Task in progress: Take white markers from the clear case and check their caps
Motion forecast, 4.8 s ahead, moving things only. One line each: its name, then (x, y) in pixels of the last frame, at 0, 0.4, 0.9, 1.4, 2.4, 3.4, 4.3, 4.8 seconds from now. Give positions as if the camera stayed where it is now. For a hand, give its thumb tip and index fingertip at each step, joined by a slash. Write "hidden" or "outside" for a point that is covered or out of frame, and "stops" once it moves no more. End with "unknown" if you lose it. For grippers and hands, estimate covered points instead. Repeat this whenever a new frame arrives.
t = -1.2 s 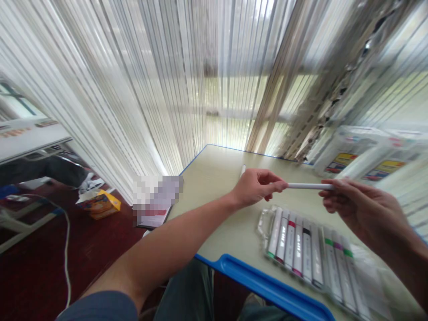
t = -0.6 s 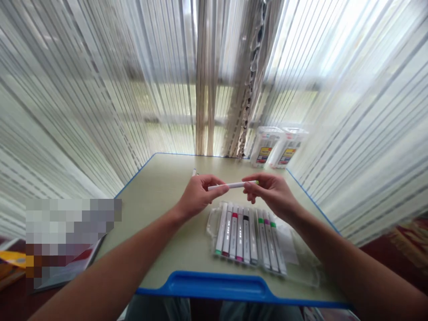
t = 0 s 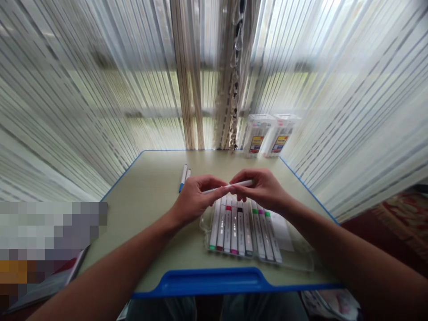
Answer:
white marker: (229, 186) (220, 180) (226, 172) (225, 167) (221, 180) (219, 175) (225, 168) (224, 173)
left hand: (230, 193)/(230, 189) (223, 182)/(223, 180) (214, 172)/(216, 173) (210, 169)/(215, 167) (221, 183)/(219, 182) (214, 175)/(215, 176) (210, 174)/(216, 168) (215, 177)/(213, 177)
right hand: (231, 192)/(231, 189) (238, 176)/(230, 174) (247, 165)/(235, 166) (248, 162)/(242, 161) (235, 180)/(234, 179) (239, 172)/(230, 171) (246, 162)/(242, 163) (243, 168)/(241, 168)

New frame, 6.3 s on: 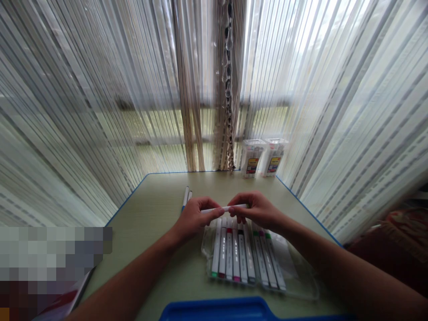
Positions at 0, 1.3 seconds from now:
right hand: (229, 211)/(229, 211) (227, 219)/(228, 222)

